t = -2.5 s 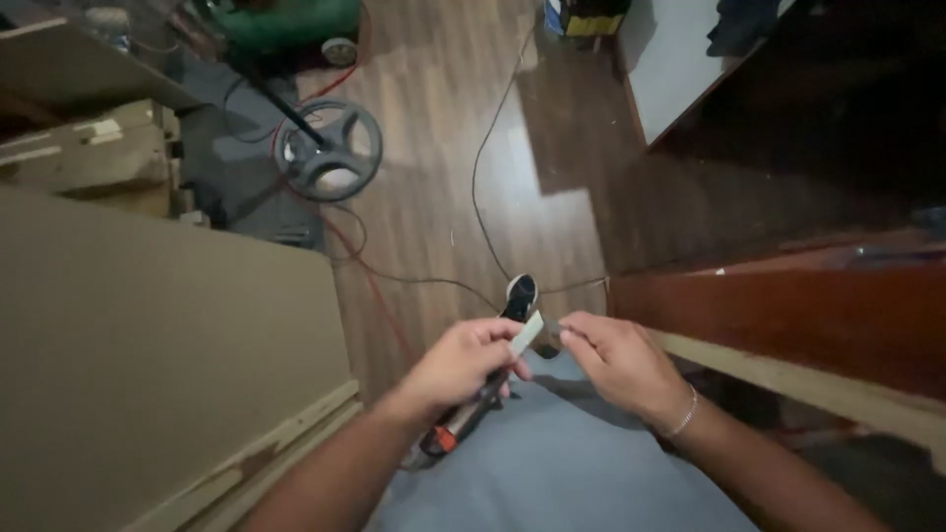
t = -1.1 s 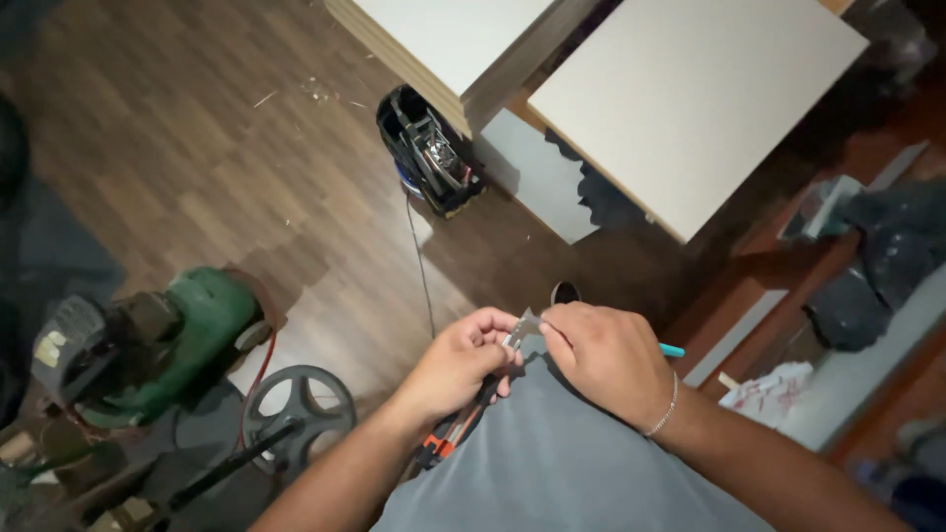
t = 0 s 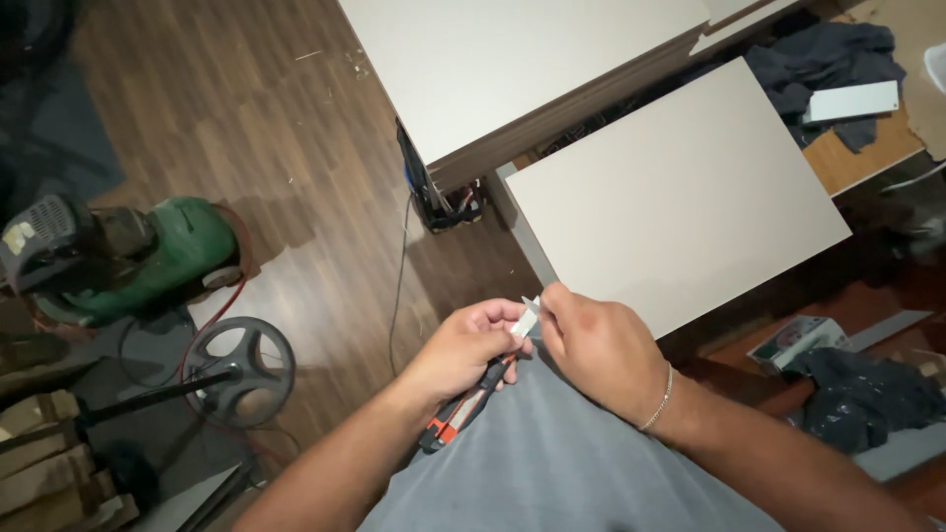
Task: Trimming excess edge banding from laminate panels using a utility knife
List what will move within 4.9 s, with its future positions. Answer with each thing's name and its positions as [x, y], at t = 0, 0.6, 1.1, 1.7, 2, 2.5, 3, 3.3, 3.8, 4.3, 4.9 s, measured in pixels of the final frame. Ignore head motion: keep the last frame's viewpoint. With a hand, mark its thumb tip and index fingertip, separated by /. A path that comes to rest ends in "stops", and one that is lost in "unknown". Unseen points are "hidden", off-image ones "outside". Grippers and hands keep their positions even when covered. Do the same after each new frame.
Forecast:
orange and black utility knife: [479, 387] [471, 391] [472, 401] [474, 407] [474, 406] [475, 407] [478, 404] [477, 404] [477, 403] [466, 399] [473, 405]
teal-handled metal file: [569, 322] [565, 330] [565, 342] [568, 347] [568, 357] [567, 349] [568, 356] [570, 343] [571, 343] [573, 328] [554, 349]
left hand: [521, 341]/[535, 319] [512, 345]/[527, 322] [514, 353]/[528, 330] [515, 360]/[529, 337] [515, 361]/[530, 338] [516, 363]/[532, 338] [519, 357]/[533, 334] [516, 357]/[530, 334] [517, 357]/[531, 331] [507, 356]/[519, 340] [514, 364]/[528, 354]
right hand: [546, 319]/[563, 322] [547, 329]/[561, 330] [552, 341]/[570, 346] [553, 345]/[568, 352] [543, 358]/[559, 362] [552, 349]/[569, 356] [546, 357]/[552, 359] [549, 345]/[562, 348] [549, 342]/[560, 349] [559, 326]/[567, 330] [534, 350]/[554, 357]

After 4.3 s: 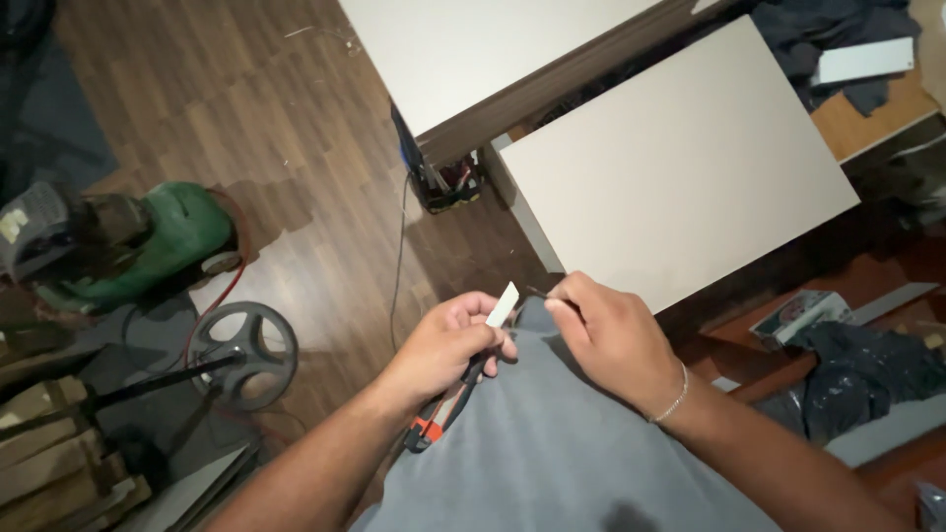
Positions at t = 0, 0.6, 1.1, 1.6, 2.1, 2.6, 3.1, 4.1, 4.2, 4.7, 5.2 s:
orange and black utility knife: [461, 380] [468, 385] [467, 385] [466, 385] [464, 385] [461, 370] [467, 357] [464, 358] [462, 360] [465, 360] [474, 349]
teal-handled metal file: [569, 306] [550, 328] [554, 320] [556, 312] [568, 286] [553, 307] [553, 300] [551, 311] [556, 296] [557, 299] [550, 309]
left hand: [502, 336]/[515, 319] [509, 343]/[523, 333] [507, 343]/[520, 332] [508, 344]/[520, 332] [503, 334]/[516, 331] [495, 320]/[507, 308] [503, 318]/[507, 300] stops
right hand: [554, 304]/[563, 308] [530, 329]/[550, 336] [528, 326]/[548, 328] [538, 315]/[556, 321] [551, 288]/[565, 291] [536, 308]/[537, 301] [533, 302]/[558, 318] [526, 309]/[550, 324] [536, 292]/[559, 309] [532, 297]/[559, 318] [524, 309]/[549, 323]

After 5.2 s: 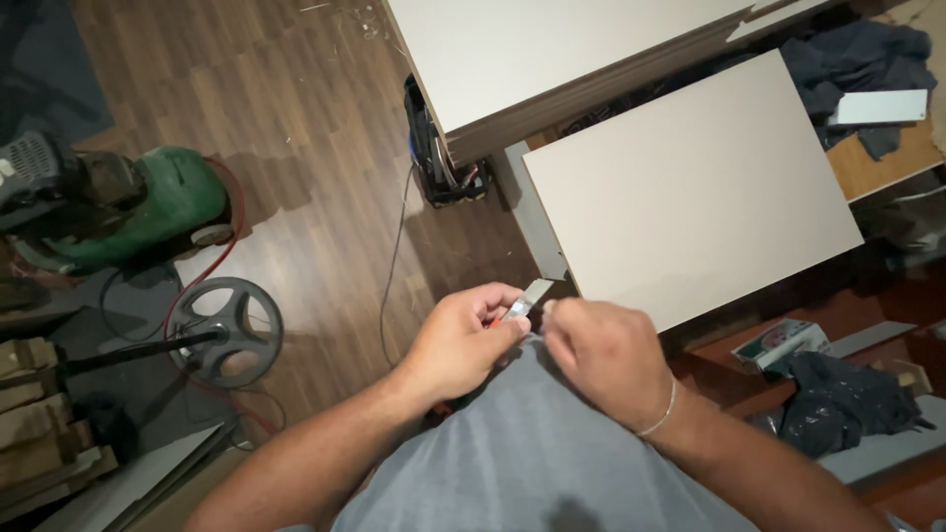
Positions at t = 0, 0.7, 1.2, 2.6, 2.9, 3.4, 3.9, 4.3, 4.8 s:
orange and black utility knife: [488, 355] [478, 361] [475, 362] [428, 345] [428, 341] [533, 395] [601, 437] [574, 417] [623, 378]
teal-handled metal file: [571, 322] [574, 310] [579, 305] [583, 293] [622, 350] [614, 320] [657, 334] [714, 337] [911, 178]
left hand: [523, 328]/[532, 310] [519, 316]/[532, 309] [518, 324]/[527, 309] [471, 303]/[498, 302] [470, 299]/[498, 299] [581, 352]/[594, 358] [644, 391]/[651, 403] [603, 366]/[609, 388] [627, 329]/[630, 355]
right hand: [544, 320]/[568, 337] [549, 304]/[563, 312] [553, 305]/[560, 300] [574, 293]/[571, 289] [622, 315]/[620, 308] [585, 341]/[581, 325] [639, 361]/[645, 361] [709, 324]/[705, 340] [917, 192]/[909, 198]

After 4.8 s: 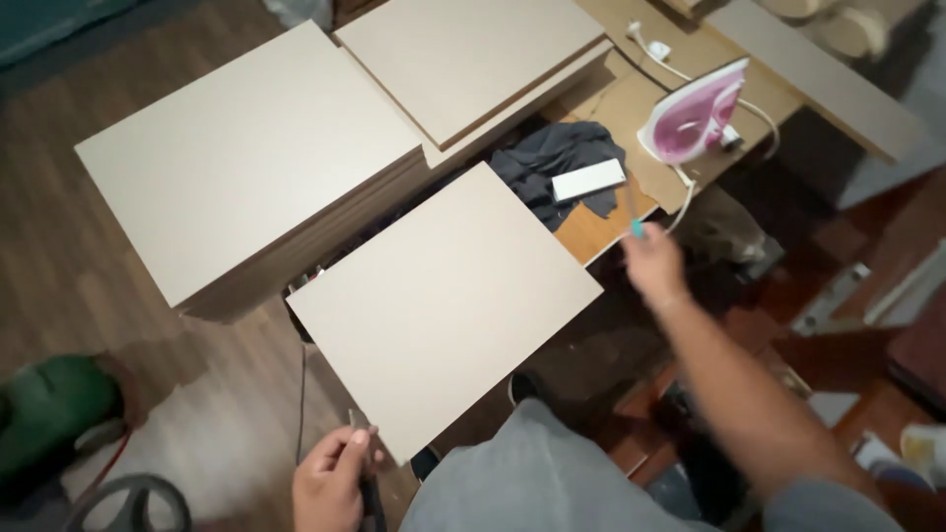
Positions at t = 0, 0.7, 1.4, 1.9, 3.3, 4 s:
orange and black utility knife: [367, 485] [515, 336] [621, 317] [606, 335] [637, 297] [635, 300]
teal-handled metal file: [634, 219] [656, 167] [656, 167] [656, 167] hidden hidden
left hand: [362, 432]/[375, 457] [533, 310]/[524, 313] [451, 288]/[447, 282] [477, 276]/[462, 238] [480, 253]/[457, 222] [481, 253]/[456, 223]
right hand: [625, 232]/[628, 237] [574, 288]/[547, 259] [618, 292]/[617, 292] [622, 292]/[601, 297] [619, 287]/[627, 302] [615, 290]/[628, 302]

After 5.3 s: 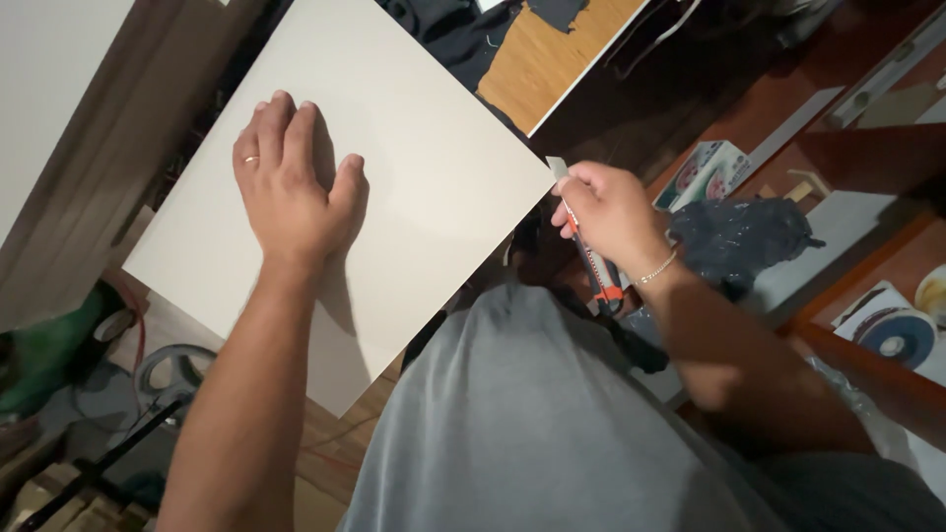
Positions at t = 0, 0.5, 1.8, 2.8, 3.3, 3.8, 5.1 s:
orange and black utility knife: [587, 244] [581, 254] [555, 272] [555, 279] [527, 303] [493, 335] [418, 414]
thin white strip of edge banding: hidden hidden hidden [547, 194] [535, 204] [517, 227] [415, 329]
left hand: [350, 161]/[311, 112] [351, 161]/[311, 113] [334, 177]/[304, 138] [259, 306]/[262, 302] [252, 304]/[258, 299] [247, 309]/[262, 307] [277, 328]/[280, 330]
right hand: [565, 185]/[555, 202] [564, 198]/[548, 207] [549, 216]/[531, 219] [530, 223]/[523, 225] [506, 247]/[498, 250] [472, 281]/[467, 282] [401, 362]/[397, 366]

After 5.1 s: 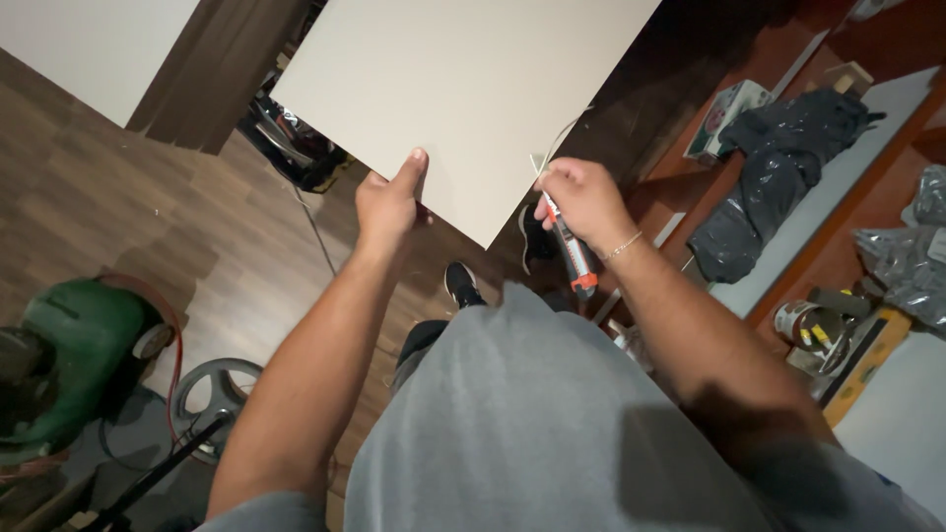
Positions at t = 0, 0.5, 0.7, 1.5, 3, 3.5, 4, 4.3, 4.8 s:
orange and black utility knife: [565, 239] [548, 270] [540, 278] [527, 320] outside outside [726, 7] [723, 38] [699, 67]
thin white strip of edge banding: [560, 136] [541, 162] [532, 173] [554, 203] hidden hidden hidden hidden hidden
left hand: [416, 159]/[410, 179] [418, 154]/[412, 174] [415, 158]/[410, 176] [410, 153]/[400, 169] [445, 111]/[378, 59] stops
right hand: [544, 181]/[538, 190] [521, 212]/[515, 222] [514, 225]/[507, 234] [478, 307]/[469, 314] outside outside outside/[690, 10] [682, 0]/[677, 25] [663, 25]/[653, 44]

